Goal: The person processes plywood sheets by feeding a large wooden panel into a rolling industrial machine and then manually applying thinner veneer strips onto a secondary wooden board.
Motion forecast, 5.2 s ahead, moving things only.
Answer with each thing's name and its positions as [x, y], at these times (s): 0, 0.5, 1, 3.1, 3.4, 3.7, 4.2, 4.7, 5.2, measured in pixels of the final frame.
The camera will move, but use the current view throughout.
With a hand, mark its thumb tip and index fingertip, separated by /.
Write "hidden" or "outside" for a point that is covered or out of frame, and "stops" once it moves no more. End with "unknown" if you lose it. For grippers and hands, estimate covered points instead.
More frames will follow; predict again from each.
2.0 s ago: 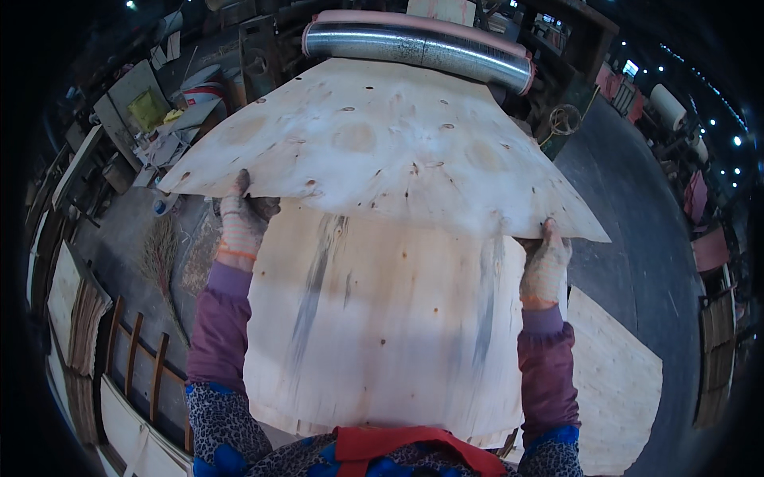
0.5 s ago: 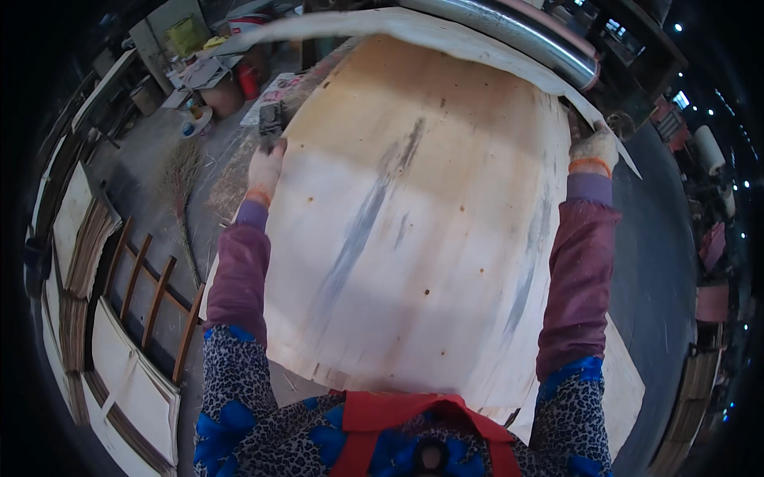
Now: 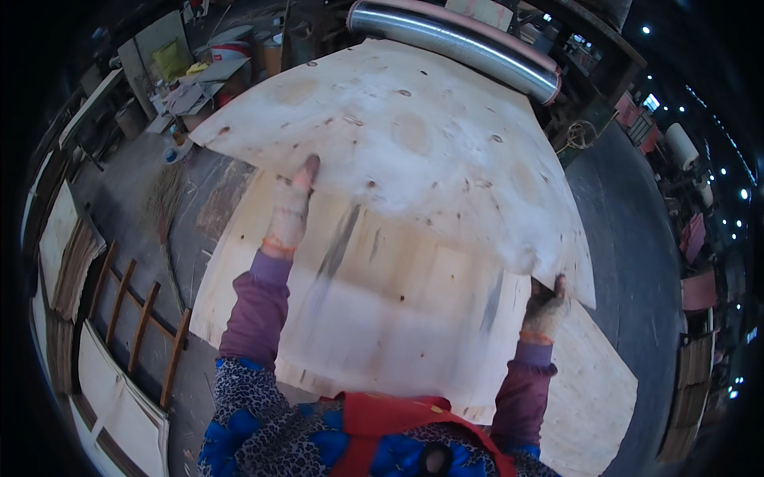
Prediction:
knotty veneer sheet with pink taped edge: [412, 137] [414, 227] [417, 194] [427, 238] [473, 251] [496, 219] [498, 263] [436, 191] [368, 190]
left hand: [306, 174]/[311, 164] [245, 238]/[217, 226] [252, 236]/[220, 233] [340, 405]/[314, 382] [430, 450]/[427, 431] [411, 417]/[409, 400] [404, 142]/[400, 144] [305, 180]/[304, 162] [384, 338]/[379, 319]
right hand: [560, 273]/[553, 257] [545, 354]/[541, 351] [518, 367]/[519, 375] [545, 369]/[556, 360] [358, 299]/[395, 255] [470, 329]/[467, 301] outside/[486, 461] [527, 414]/[525, 398] [453, 345]/[426, 318]

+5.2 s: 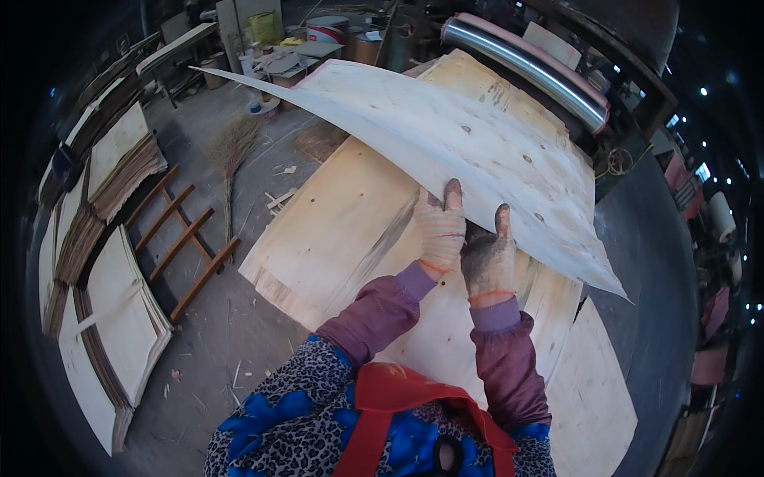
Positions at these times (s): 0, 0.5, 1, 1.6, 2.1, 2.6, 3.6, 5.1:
knotty veneer sheet with pink taped edge: [448, 145] [456, 139] [480, 162] [470, 193] [467, 193] [448, 239] [447, 203] [488, 135]
left hand: [462, 186]/[458, 180] [400, 157]/[403, 150] [430, 188]/[424, 175] [445, 271]/[462, 258] [314, 218]/[316, 224] [343, 128]/[338, 126] [275, 66]/[264, 57] [370, 55]/[362, 48]
right hand: [504, 215]/[486, 204] [582, 240]/[574, 227] [536, 277]/[534, 261] [530, 314]/[531, 289] [614, 357]/[607, 344] [604, 391]/[602, 370] [593, 290]/[583, 287] [602, 210]/[597, 203]

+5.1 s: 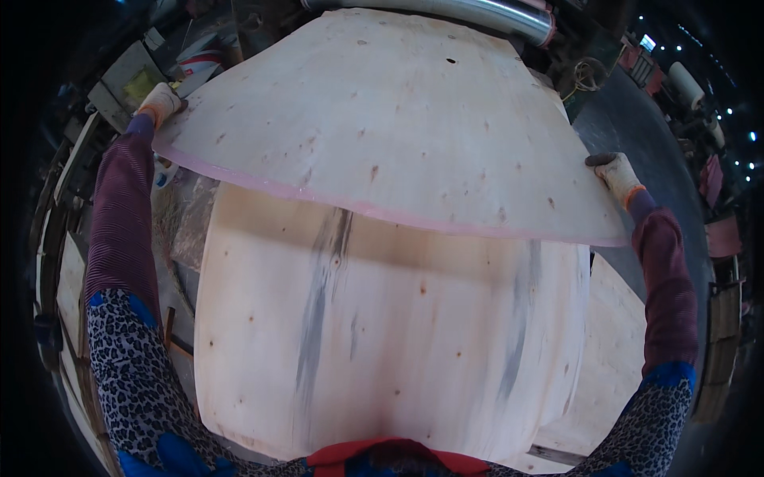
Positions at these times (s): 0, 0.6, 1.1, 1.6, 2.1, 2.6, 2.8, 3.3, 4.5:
knotty veneer sheet with pink taped edge: [388, 119] [409, 49] [409, 49] hidden hidden hidden hidden hidden hidden
veneer sheet with dark grey streaks: [394, 304] [394, 304] [394, 304] [412, 230] [421, 279] [449, 322] [450, 309] [465, 286] [447, 157]
left hand: [183, 101]/[172, 99] [267, 201]/[260, 170] [249, 201]/[225, 199] [219, 271]/[204, 272] [230, 385]/[212, 373] [270, 411]/[283, 409] [280, 403]/[304, 409] [263, 388]/[281, 378] [165, 219]/[190, 230]
right hand: [598, 171]/[588, 161] [537, 262]/[553, 244] [538, 266]/[557, 258] [556, 337]/[559, 343] [536, 448]/[541, 439] [541, 414]/[533, 410] [567, 427]/[553, 427] [612, 389]/[605, 374] [677, 250]/[666, 239]

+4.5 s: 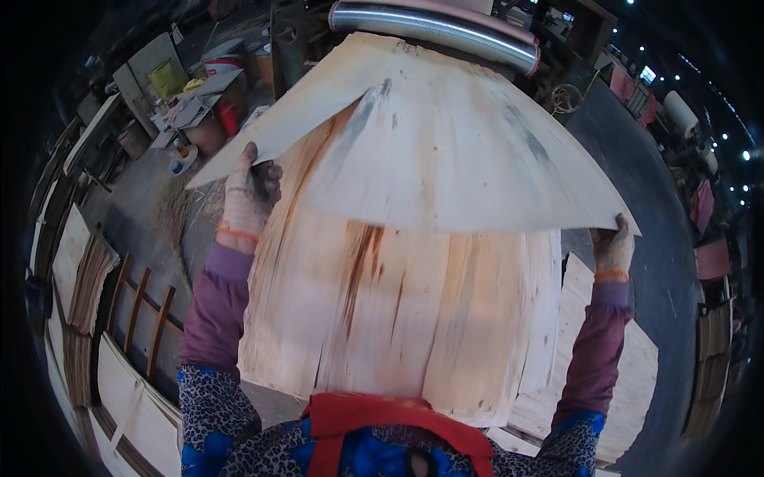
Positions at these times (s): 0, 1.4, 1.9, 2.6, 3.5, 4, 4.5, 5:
veneer sheet with dark grey streaks: [430, 131] [415, 107] [418, 65] hidden hidden hidden hidden hidden
narrow tan veneer strip: [477, 304] [477, 304] [477, 304] [477, 304] [446, 198] [445, 125] [446, 111] [445, 91]
left hand: [254, 144]/[266, 158] [336, 128]/[337, 133] [279, 195]/[282, 195] [371, 340]/[375, 337] [373, 336]/[374, 337] [392, 210]/[398, 219] [401, 181]/[410, 195] [412, 140]/[418, 144]
right hand: [620, 214]/[610, 208] [493, 182]/[492, 182] [510, 199]/[506, 196] [524, 410]/[524, 403] [476, 335]/[472, 333] [492, 243]/[492, 235] [520, 342]/[518, 335] [515, 336]/[512, 329]

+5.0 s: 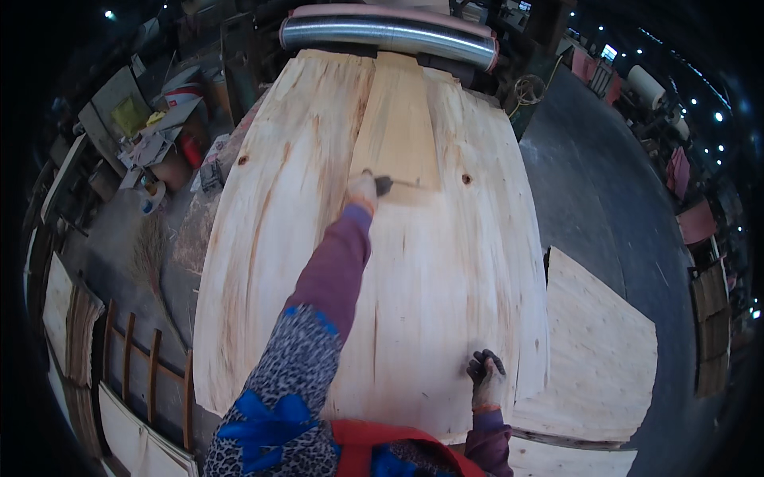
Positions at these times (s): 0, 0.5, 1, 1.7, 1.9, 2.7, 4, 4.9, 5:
veneer sheet with reddish-brown streaks: [382, 227] [382, 227] [421, 296] [388, 230] [378, 226] [368, 160] hidden hidden hidden
veneer sheet with orange-brown streaks: hidden hidden hidden outside outside outside [389, 323] [382, 347] [378, 345]
left hand: [368, 170]/[375, 173] [309, 255]/[314, 248] [296, 374]/[302, 368] [252, 404]/[276, 383] [247, 392]/[265, 367] [260, 222]/[282, 227] [342, 402]/[346, 397] [293, 443]/[312, 438] [292, 441]/[309, 434]
right hand: [492, 359]/[488, 352] [531, 403]/[529, 396] [503, 422]/[497, 416] [576, 389]/[563, 371] [569, 365]/[553, 360] [528, 238]/[520, 245] [483, 436]/[481, 430] [547, 427]/[537, 411] [539, 423]/[530, 407]

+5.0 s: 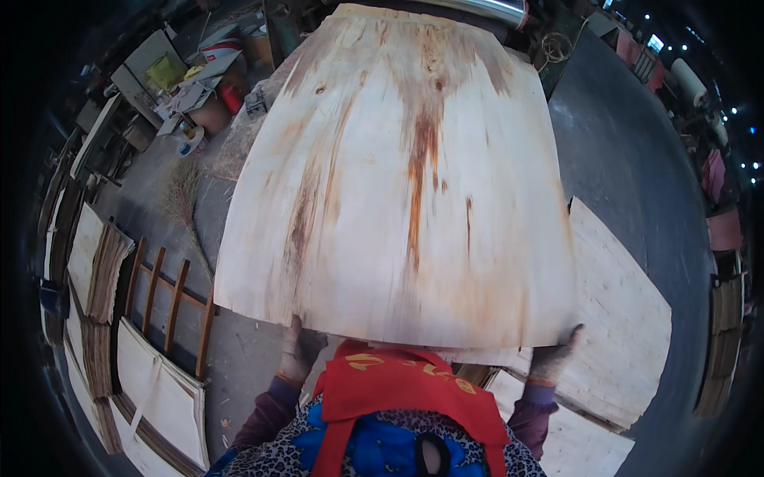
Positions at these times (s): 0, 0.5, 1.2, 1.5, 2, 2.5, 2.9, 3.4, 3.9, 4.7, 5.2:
veneer sheet with orange-brown streaks: [403, 165] [397, 78] [395, 33] [405, 49] hidden hidden hidden hidden hidden hidden hidden
pale rippled veneer sheet: [401, 192] [401, 192] [401, 192] [401, 192] [401, 192] [385, 180] [393, 177] [385, 155] [401, 167] [397, 117] [405, 64]
left hand: [295, 316]/[317, 317] [259, 173]/[284, 171] [337, 67]/[342, 74] [331, 119]/[337, 117] [351, 275]/[356, 274] [367, 310]/[372, 311] [368, 315]/[372, 312] [468, 296]/[485, 273] [288, 321]/[316, 336] [246, 148]/[249, 146] [260, 44]/[266, 47]
right hand: [576, 325]/[565, 310] [595, 207]/[582, 198] [514, 78]/[512, 84] [542, 178]/[532, 176] [515, 356]/[511, 350] [498, 351]/[492, 350] [493, 350]/[491, 350] [470, 334]/[481, 317] [571, 329]/[560, 306] [544, 203]/[538, 198] [544, 88]/[539, 89]

